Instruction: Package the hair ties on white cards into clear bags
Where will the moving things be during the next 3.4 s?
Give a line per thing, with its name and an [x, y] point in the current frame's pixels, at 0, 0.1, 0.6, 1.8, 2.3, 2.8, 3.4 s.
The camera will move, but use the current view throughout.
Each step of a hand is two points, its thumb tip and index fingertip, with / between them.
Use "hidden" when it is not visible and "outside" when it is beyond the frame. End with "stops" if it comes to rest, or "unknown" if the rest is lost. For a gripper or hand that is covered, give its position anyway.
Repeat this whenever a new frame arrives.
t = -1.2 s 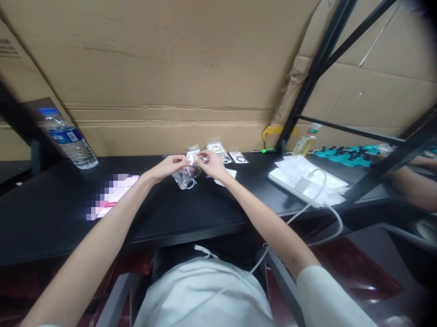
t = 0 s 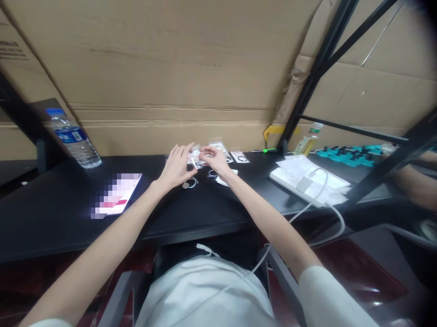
left hand: [196, 168]/[195, 146] [194, 166]/[194, 146] [202, 169]/[195, 146] [196, 165]/[190, 152] stops
right hand: [198, 156]/[200, 152] [198, 155]/[201, 151] [198, 155]/[200, 152] [197, 158]/[196, 157] [196, 159]/[196, 158] [196, 156]/[196, 156] [216, 152]/[216, 152]

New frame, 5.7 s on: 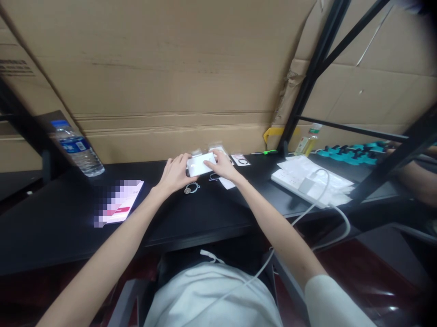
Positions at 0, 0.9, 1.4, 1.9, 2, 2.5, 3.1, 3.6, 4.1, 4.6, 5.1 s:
white backing card: [202, 164] [196, 168] [195, 169] [195, 170] [194, 170] [188, 163] [189, 164] [189, 164] [191, 166] stops
hair tie with black charm: [214, 176] [214, 176] [214, 176] [214, 176] [214, 176] [214, 176] [212, 161] [209, 159] [201, 165] stops

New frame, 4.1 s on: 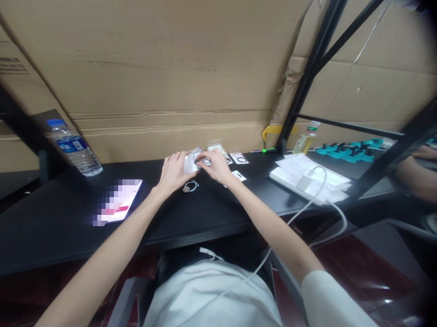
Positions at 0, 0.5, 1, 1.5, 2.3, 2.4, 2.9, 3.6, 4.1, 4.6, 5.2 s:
clear plastic bag: [190, 163] [192, 163] [193, 165] [194, 166] [196, 168] [196, 168] [197, 167] [199, 175] [201, 173] [201, 175] [205, 172]
white backing card: [189, 164] [190, 164] [191, 166] [192, 167] [194, 169] [194, 169] [195, 168] [198, 176] [200, 175] [201, 177] [205, 176]
hair tie with black charm: [199, 163] [199, 164] [197, 162] [198, 164] [197, 166] [197, 167] [201, 166] [202, 171] stops
left hand: [197, 170]/[191, 157] [197, 170]/[192, 157] [199, 172]/[192, 159] [201, 174]/[194, 160] [203, 176]/[198, 160] [203, 176]/[199, 159] [205, 176]/[198, 160] [207, 184]/[203, 163] [206, 182]/[206, 158] [211, 179]/[206, 161] [192, 151]/[217, 165]
right hand: [197, 163]/[197, 161] [199, 159]/[195, 159] [200, 160]/[199, 157] [198, 164]/[200, 160] [195, 171]/[200, 157] [195, 172]/[199, 158] [199, 172]/[198, 159] [200, 172]/[201, 158] [202, 171]/[198, 161] [209, 166]/[203, 157] [203, 163]/[196, 152]

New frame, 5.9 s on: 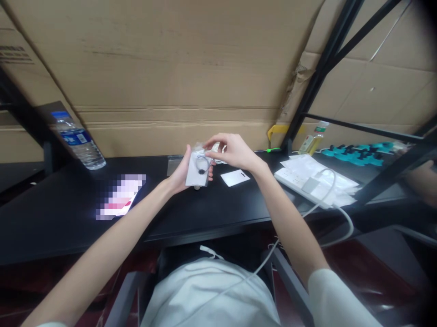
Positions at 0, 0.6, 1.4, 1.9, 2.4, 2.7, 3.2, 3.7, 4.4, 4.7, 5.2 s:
hair tie with black charm: [202, 165] [202, 172] [201, 177] [202, 178] [199, 176] [198, 177] [199, 176] [199, 178] [201, 179] [204, 177] [204, 177]
left hand: [188, 144]/[214, 163] [192, 146]/[213, 163] [193, 147]/[216, 164] [193, 146]/[216, 166] [191, 145]/[214, 161] [192, 146]/[215, 162] [191, 145]/[216, 159] [191, 145]/[216, 159] [203, 157]/[207, 161] [202, 154]/[201, 156] [200, 160]/[199, 158]
right hand: [206, 153]/[206, 150] [208, 164]/[203, 162] [204, 177]/[203, 171] [201, 177]/[200, 172] [198, 172]/[196, 168] [197, 176]/[198, 171] [198, 173]/[197, 171] [201, 174]/[199, 169] [208, 154]/[208, 144] [209, 154]/[207, 152] [214, 157]/[206, 159]

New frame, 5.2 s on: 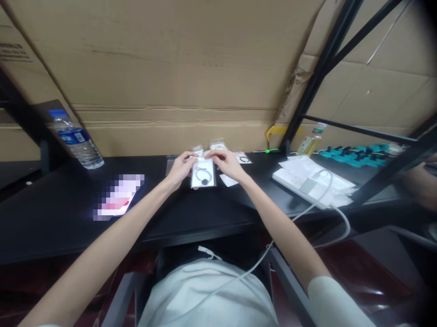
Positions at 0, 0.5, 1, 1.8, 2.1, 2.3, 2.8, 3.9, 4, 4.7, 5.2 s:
clear plastic bag: [203, 172] [204, 173] [193, 172] [198, 152] [203, 153] [203, 156] stops
white backing card: [203, 174] [204, 174] [193, 173] [198, 153] [203, 154] [203, 156] stops
hair tie with black charm: [203, 177] [205, 179] [192, 177] [199, 157] [204, 156] [203, 158] [201, 158] [200, 157] [200, 157] [200, 157] hidden
clear plastic bag: [171, 164] [171, 164] [171, 164] [171, 164] [171, 164] [171, 164] [176, 162] [181, 157] [183, 157] [198, 166] [201, 165]
left hand: [199, 160]/[199, 158] [203, 161]/[196, 157] [195, 160]/[191, 160] [184, 151]/[182, 154] [185, 162]/[181, 160] [182, 166]/[176, 162] [177, 170]/[168, 164] [177, 162]/[174, 147] [182, 162]/[176, 146] [190, 165]/[189, 151] [203, 173]/[200, 159]
right hand: [213, 157]/[205, 159] [206, 163]/[207, 161] [222, 153]/[218, 152] [207, 163]/[207, 162] [210, 160]/[208, 160] [209, 160]/[207, 160] [207, 161]/[206, 159] [208, 157]/[207, 149] [207, 157]/[208, 144] [207, 158]/[206, 153] [203, 159]/[203, 156]

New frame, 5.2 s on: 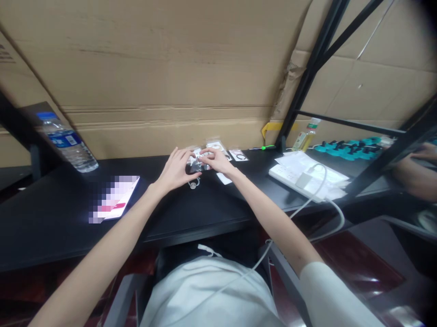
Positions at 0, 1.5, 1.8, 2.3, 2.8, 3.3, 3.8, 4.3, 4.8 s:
white backing card: [227, 176] [227, 176] [227, 176] [227, 176] [227, 176] [229, 178] [217, 156] [220, 153] [207, 159]
left hand: [199, 172]/[196, 158] [189, 171]/[193, 157] [190, 170]/[194, 157] [188, 170]/[193, 157] [188, 168]/[184, 153] [191, 170]/[186, 153] [191, 171]/[187, 153] [194, 170]/[188, 153] [196, 173]/[194, 155]
right hand: [199, 158]/[199, 155] [202, 162]/[199, 159] [197, 166]/[199, 159] [201, 163]/[203, 159] [219, 166]/[229, 165] [230, 181]/[235, 172] [220, 152]/[221, 154] [223, 149]/[226, 150] [210, 154]/[212, 154]

